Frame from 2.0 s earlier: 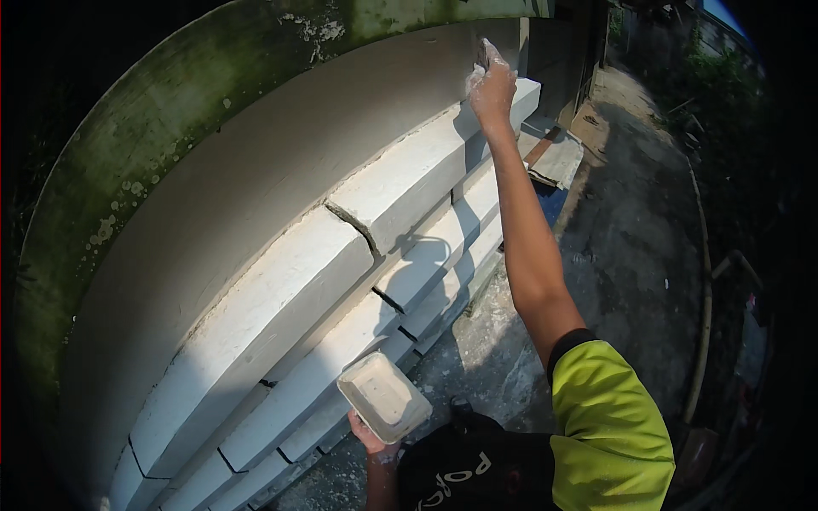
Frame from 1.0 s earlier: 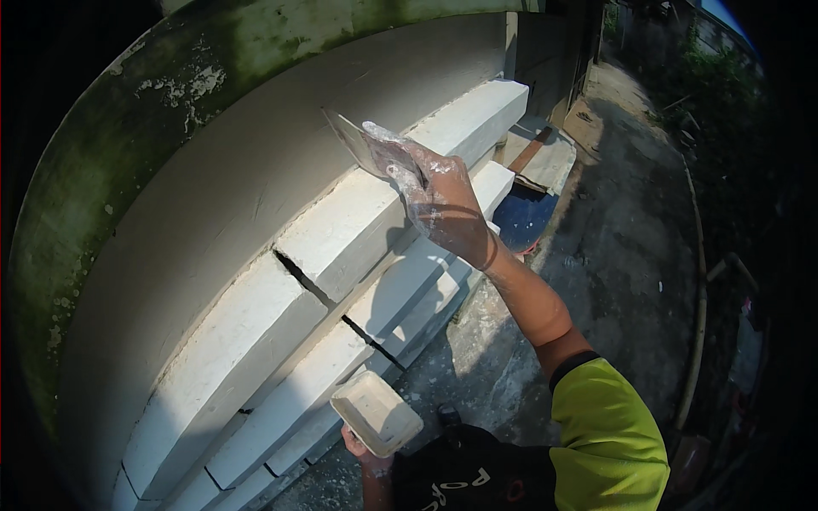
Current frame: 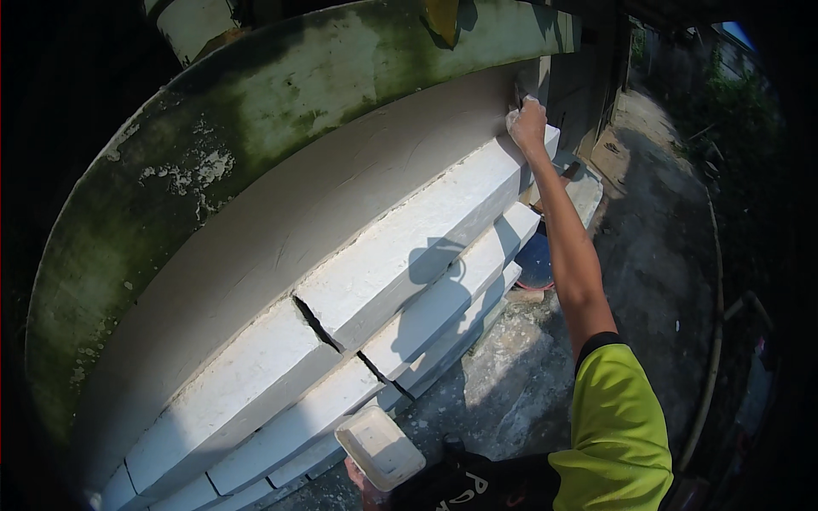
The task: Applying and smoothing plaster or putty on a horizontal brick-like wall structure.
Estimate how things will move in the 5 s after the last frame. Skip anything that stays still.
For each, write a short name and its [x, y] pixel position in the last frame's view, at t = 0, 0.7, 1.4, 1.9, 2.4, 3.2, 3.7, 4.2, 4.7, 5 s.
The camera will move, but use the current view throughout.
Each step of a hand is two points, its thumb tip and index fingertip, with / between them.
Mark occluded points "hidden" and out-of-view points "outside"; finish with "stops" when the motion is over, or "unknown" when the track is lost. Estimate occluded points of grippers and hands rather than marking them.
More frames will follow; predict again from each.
red putty scraper: [520, 89] [362, 148] [476, 101] [554, 75] [556, 105] [472, 123] [353, 185] [117, 374] [116, 355] [131, 480]
rectangular plastic tub of putty: [380, 447] [386, 453] [389, 460] [389, 459] [389, 457] [389, 466] [374, 472] [349, 491] [320, 507] [304, 505]
left hand: [348, 461]/[357, 442] [367, 466]/[373, 453] [360, 468]/[374, 453] unknown
right hand: [516, 114]/[518, 107] [379, 207]/[371, 180] [483, 123]/[484, 105] [555, 93]/[551, 76] [556, 127]/[554, 105] [457, 152]/[462, 142] [373, 245]/[368, 196] [167, 422]/[142, 403] [146, 389]/[138, 377] [169, 509]/[146, 494]

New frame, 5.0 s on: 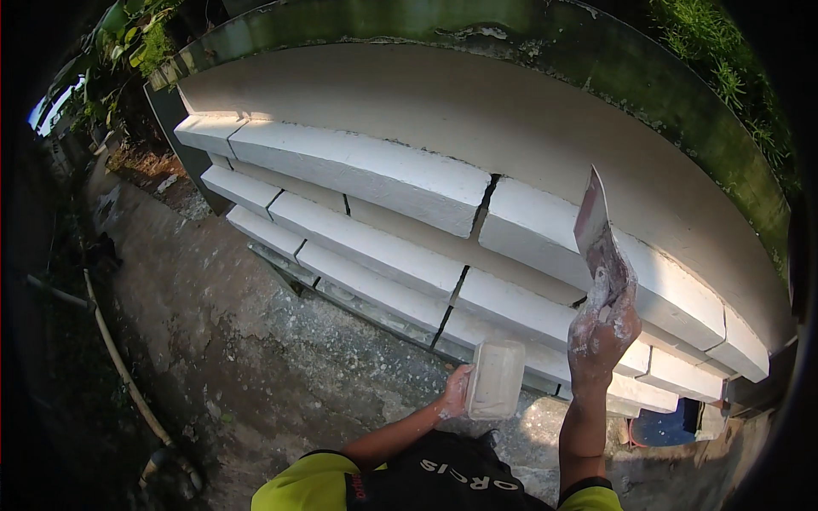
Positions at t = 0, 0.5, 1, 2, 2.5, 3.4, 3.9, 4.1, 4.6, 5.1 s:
red putty scraper: [597, 230] [550, 387] [576, 398] [550, 400] [560, 392] [750, 335] [736, 264] [747, 294] [755, 305] [706, 252]
rectangular plastic tub of putty: [495, 379] [521, 382] [542, 387] [541, 394] [535, 395] [507, 389] [492, 389] [482, 386] [482, 385] [488, 389]
left hand: [468, 365]/[491, 367] [500, 363]/[524, 368] [522, 359]/[545, 370] [521, 371]/[541, 374] [517, 371]/[538, 374] [487, 369]/[508, 369] [470, 370]/[491, 367] [459, 369]/[480, 365] [460, 370]/[482, 365] [468, 372]/[488, 368]
right hand: [593, 294]/[610, 263] [561, 397]/[577, 377] [571, 420]/[592, 398] [550, 411]/[565, 393] [573, 398]/[571, 384] [740, 349]/[750, 345] [709, 298]/[739, 282] [726, 296]/[734, 294] [736, 315]/[749, 307] [697, 303]/[716, 279]

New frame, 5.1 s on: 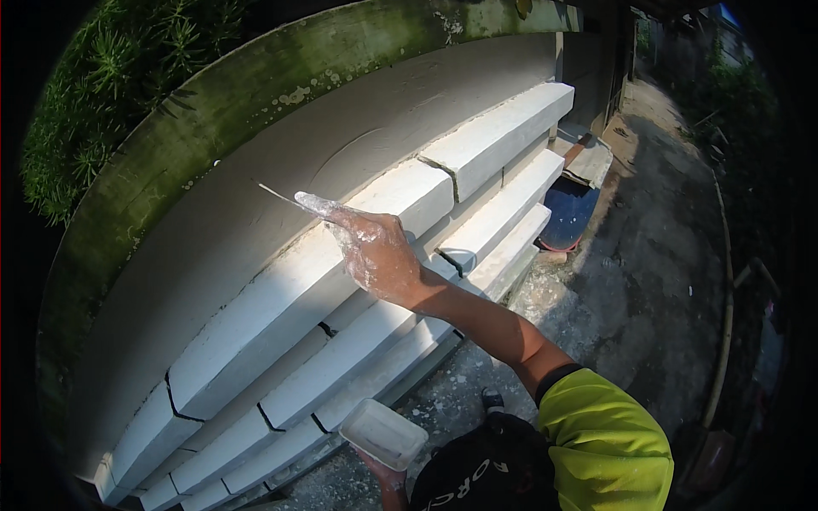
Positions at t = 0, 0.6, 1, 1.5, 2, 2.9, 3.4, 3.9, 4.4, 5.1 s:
red putty scraper: [286, 199] [341, 176] [487, 77] [534, 66] [522, 65] [489, 66] [545, 55] [567, 50] [545, 60] [394, 141]
rectangular plastic tub of putty: [382, 434] [399, 412] [409, 402] [422, 391] [431, 384] [434, 376] [437, 370] [438, 363] [435, 362] [446, 365]
left hand: [351, 448]/[363, 424] [368, 427]/[380, 404] [382, 415]/[388, 396] [393, 402]/[401, 384] [414, 391]/[406, 376] [411, 387]/[412, 371] [417, 363]/[424, 348] [424, 342]/[434, 329] [423, 328]/[437, 318] [431, 342]/[449, 330]
right hand: [352, 226]/[328, 191] [393, 198]/[376, 171] [476, 109]/[476, 99] [529, 84]/[531, 68] [524, 95]/[522, 68] [501, 99]/[496, 86] [544, 68]/[547, 62] [562, 65]/[564, 55] [555, 81]/[554, 61] [441, 181]/[423, 142]

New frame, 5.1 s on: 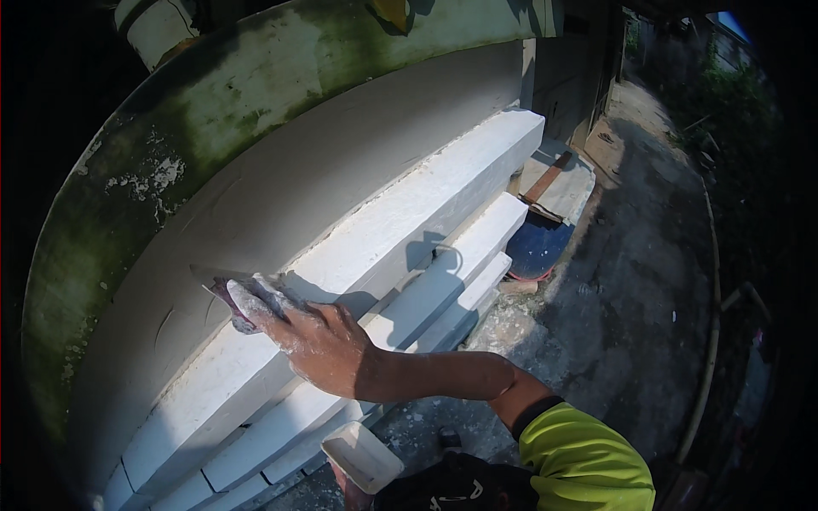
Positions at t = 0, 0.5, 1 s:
red putty scraper: [224, 289] [198, 252] [236, 250]
rectangular plastic tub of putty: [362, 456] [341, 478] [318, 497]
left hand: [345, 435]/[368, 417] [308, 485]/[330, 465] [290, 501]/[310, 487]
right hand: [294, 329]/[262, 281] [217, 315]/[203, 286] [246, 302]/[247, 270]

